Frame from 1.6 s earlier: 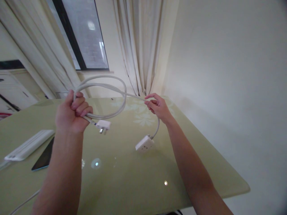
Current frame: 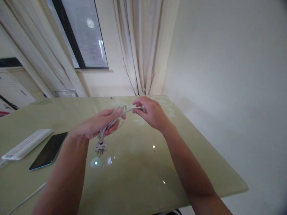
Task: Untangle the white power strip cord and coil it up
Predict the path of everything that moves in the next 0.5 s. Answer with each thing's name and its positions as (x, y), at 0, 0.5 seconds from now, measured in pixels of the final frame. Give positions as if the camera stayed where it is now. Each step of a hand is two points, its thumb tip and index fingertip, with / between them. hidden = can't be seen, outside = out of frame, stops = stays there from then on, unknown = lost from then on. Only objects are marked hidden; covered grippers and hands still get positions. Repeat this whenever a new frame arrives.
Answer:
white power strip with cord: (117, 119) (130, 133)
left hand: (124, 113)/(121, 121) (130, 125)/(129, 129)
right hand: (134, 112)/(132, 105) (130, 125)/(132, 124)

